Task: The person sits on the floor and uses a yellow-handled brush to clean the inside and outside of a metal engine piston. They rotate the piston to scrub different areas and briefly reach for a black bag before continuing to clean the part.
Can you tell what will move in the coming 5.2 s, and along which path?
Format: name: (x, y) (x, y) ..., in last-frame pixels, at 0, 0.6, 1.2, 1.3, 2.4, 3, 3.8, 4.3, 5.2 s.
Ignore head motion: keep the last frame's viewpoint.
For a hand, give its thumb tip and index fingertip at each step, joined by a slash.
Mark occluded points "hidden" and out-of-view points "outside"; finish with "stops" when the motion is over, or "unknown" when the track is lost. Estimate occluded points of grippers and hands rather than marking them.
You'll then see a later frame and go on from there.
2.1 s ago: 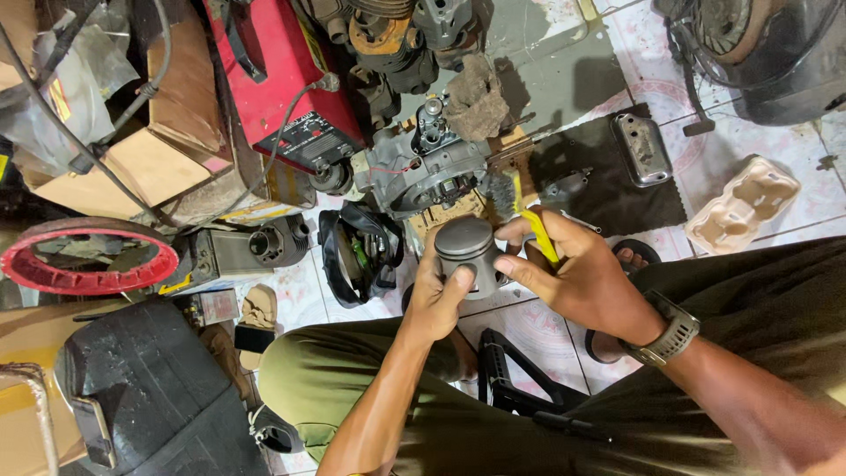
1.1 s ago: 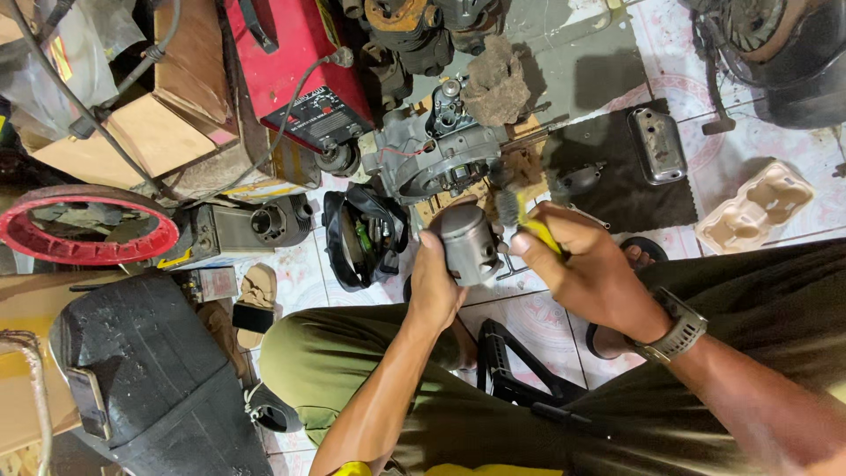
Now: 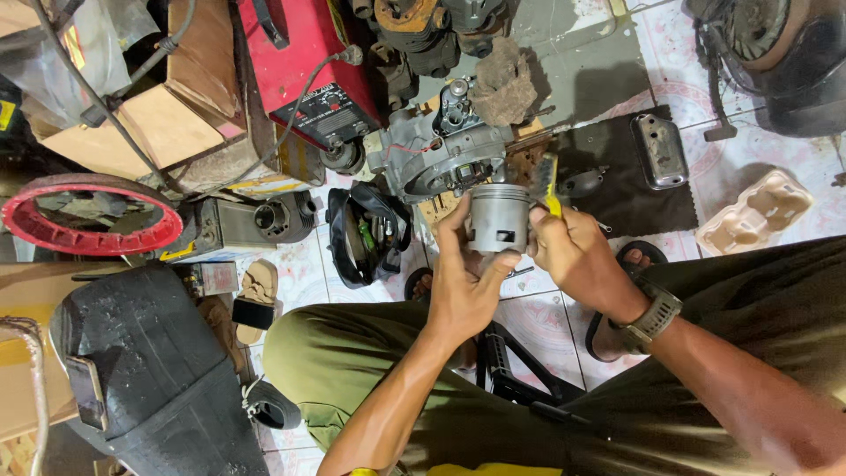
metal engine piston: (498, 218) (499, 218) (499, 210) (500, 210) (486, 222) (509, 224) (457, 220) (437, 220) (475, 236)
yellow-handled wire brush: (553, 202) (556, 208) (554, 190) (553, 186) (542, 221) (564, 213) (554, 194) (537, 219) (538, 186)
steel piston pin: hidden hidden hidden hidden hidden hidden (489, 217) (465, 214) (509, 235)
left hand: (510, 251)/(464, 202) (524, 254)/(470, 217) (473, 218)/(478, 206) (472, 215)/(481, 206) (470, 222)/(467, 188) (518, 222)/(500, 180) (443, 204)/(447, 192) (420, 203)/(431, 199) (455, 220)/(459, 206)
right hand: (538, 216)/(536, 250) (535, 215)/(533, 244) (531, 204)/(525, 236) (533, 201)/(527, 237) (528, 231)/(537, 216) (551, 227)/(558, 241) (530, 218)/(554, 218) (525, 244)/(552, 233) (538, 186)/(523, 226)

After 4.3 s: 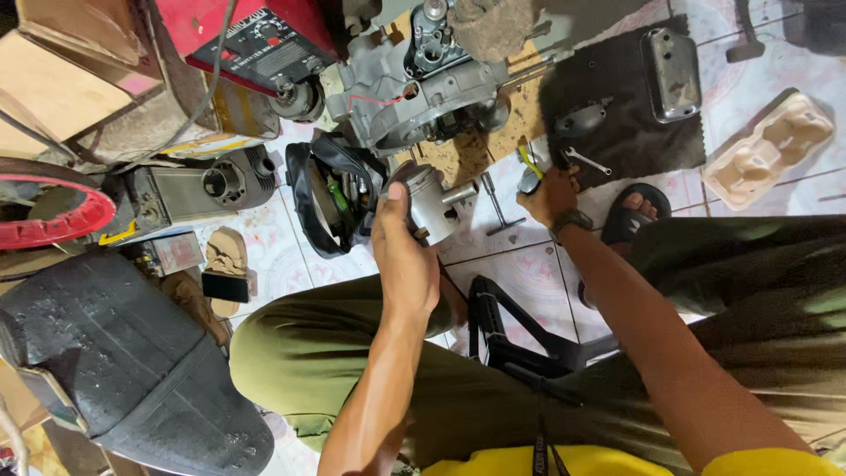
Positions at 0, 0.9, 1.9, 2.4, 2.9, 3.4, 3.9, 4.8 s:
metal engine piston: (424, 202) (472, 218) (492, 228) (465, 225) (410, 203) (395, 222) (366, 227) (428, 251)
yellow-handled wire brush: (531, 164) (553, 154) (572, 196) (618, 173) (544, 166) (500, 192) (495, 205) (593, 138)
steel piston pin: (459, 193) (514, 217) (541, 235) (546, 206) (529, 193) hidden hidden hidden
left hand: (401, 188)/(414, 171) (447, 204)/(449, 177) (496, 224)/(477, 169) (443, 204)/(435, 152) (353, 189)/(372, 147) (356, 218)/(357, 164) (315, 225)/(347, 166) (356, 245)/(408, 170)
right hand: (519, 194)/(548, 179) (554, 157)/(531, 203) (554, 207)/(545, 262) (566, 207)/(563, 186) (541, 184)/(543, 179) (513, 202)/(517, 191) (510, 205)/(513, 210) (533, 148)/(533, 193)

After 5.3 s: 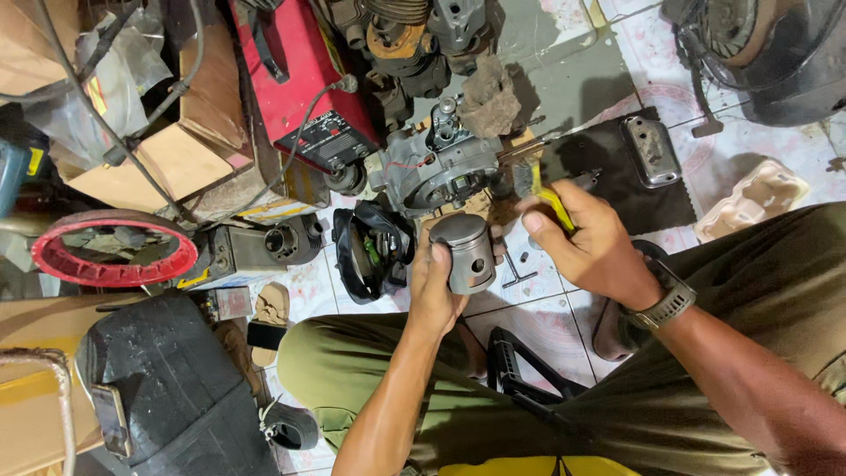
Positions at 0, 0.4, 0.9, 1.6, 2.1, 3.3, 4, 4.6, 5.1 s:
metal engine piston: (464, 251) (468, 245) (470, 247) (483, 250) (484, 251) (483, 248) (483, 247) (477, 246) (474, 246)
yellow-handled wire brush: (547, 197) (532, 202) (527, 221) (523, 216) (523, 221) (516, 226) (514, 232) (511, 246) (492, 277)
left hand: (434, 248)/(463, 227) (465, 254)/(458, 211) (474, 251)/(455, 203) (481, 263)/(465, 214) (484, 273)/(463, 218) (492, 270)/(464, 217) (490, 267)/(462, 216) (474, 261)/(465, 213) (476, 256)/(474, 213)
right hand: (529, 212)/(527, 218) (535, 215)/(515, 211) (503, 246)/(512, 207) (493, 259)/(492, 219) (503, 268)/(500, 222) (494, 271)/(490, 227) (493, 264)/(486, 223) (495, 266)/(493, 229) (514, 270)/(492, 270)

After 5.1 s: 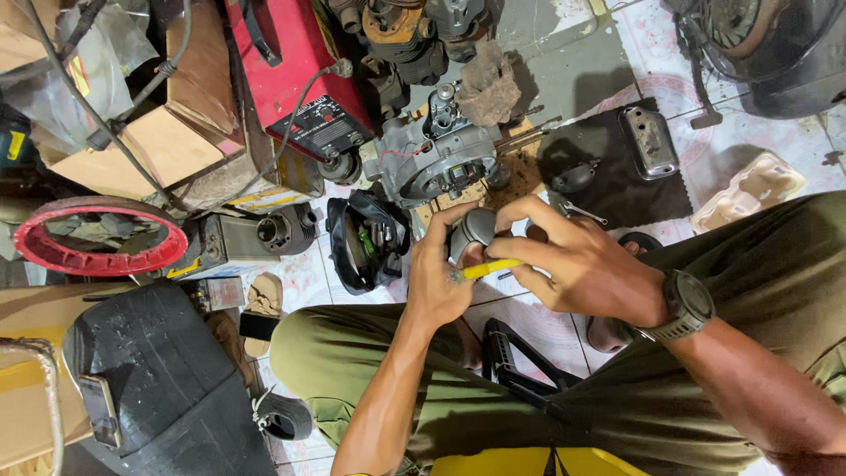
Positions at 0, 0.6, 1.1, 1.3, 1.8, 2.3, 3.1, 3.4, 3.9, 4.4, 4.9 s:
metal engine piston: (473, 235) (485, 237) (487, 239) (489, 240) (484, 242) (458, 246) (460, 248) (453, 249) (453, 251) (456, 262) (460, 261)
yellow-handled wire brush: (492, 267) (486, 269) (483, 277) (484, 275) (490, 273) (464, 283) (469, 282) (468, 283) (456, 293) (450, 311) (457, 318)
left hand: (475, 246)/(474, 202) (501, 258)/(482, 208) (505, 270)/(482, 209) (501, 252)/(484, 208) (507, 263)/(473, 211) (485, 273)/(441, 219) (481, 272)/(443, 222) (470, 278)/(436, 222) (447, 271)/(435, 223) (454, 282)/(446, 224) (455, 283)/(447, 221)
right hand: (514, 260)/(492, 260) (532, 261)/(511, 261) (533, 265)/(517, 268) (533, 261)/(522, 263) (521, 266)/(512, 252) (499, 269)/(484, 256) (505, 263)/(494, 254) (498, 265)/(489, 254) (485, 277)/(474, 260) (491, 282)/(475, 280) (492, 283)/(477, 278)

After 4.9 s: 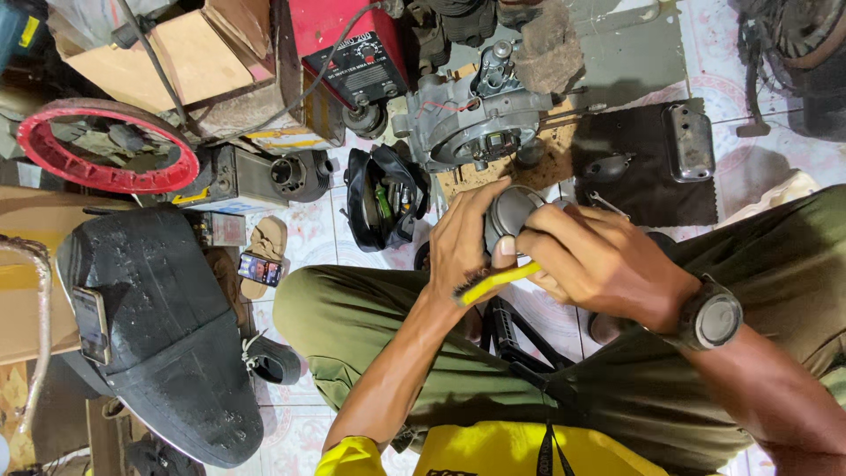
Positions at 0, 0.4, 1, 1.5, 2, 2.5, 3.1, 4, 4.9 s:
metal engine piston: (513, 221) (483, 206) (417, 179) (421, 183) (422, 182) (424, 185) (428, 186) (477, 193) (482, 194)
yellow-handled wire brush: (500, 279) (577, 180) (531, 98) (517, 83) (512, 76) (501, 75) (518, 95) (560, 83) (585, 132)
left hand: (507, 242)/(505, 177) (452, 206)/(460, 152) (372, 163)/(406, 136) (376, 162)/(414, 143) (375, 163)/(415, 145) (380, 162)/(420, 142) (382, 161)/(425, 144) (496, 208)/(463, 139) (465, 195)/(487, 169)
right hand: (542, 248)/(528, 241) (564, 174)/(562, 164) (528, 113)/(538, 130) (516, 104)/(524, 107) (515, 97)/(519, 99) (505, 98)/(513, 87) (524, 115)/(527, 103) (553, 103)/(543, 114) (572, 147)/(553, 160)

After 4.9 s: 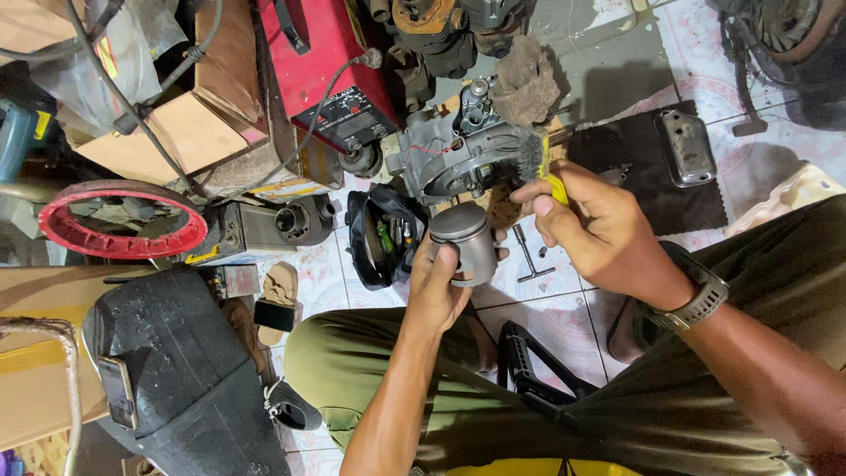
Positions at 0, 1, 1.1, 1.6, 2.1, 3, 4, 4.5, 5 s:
metal engine piston: (464, 245) (450, 245) (449, 245) (441, 247) (438, 247) (469, 236) (477, 230) (485, 229) (480, 239)
yellow-handled wire brush: (553, 182) (534, 194) (531, 207) (543, 188) (558, 192) (537, 191) (516, 193) stops
left hand: (446, 249)/(466, 219) (401, 245)/(477, 224) (408, 249)/(474, 225) (407, 240)/(469, 208) (396, 237)/(465, 203) (452, 240)/(473, 209) (478, 243)/(458, 195) (479, 246)/(461, 193) (455, 242)/(464, 194)
right hand: (542, 198)/(525, 212) (524, 213)/(513, 214) (508, 234)/(507, 227) (521, 206)/(525, 232) (518, 217)/(508, 210) (526, 199)/(515, 204) (499, 238)/(495, 184) (500, 238)/(502, 180) (499, 244)/(501, 190)

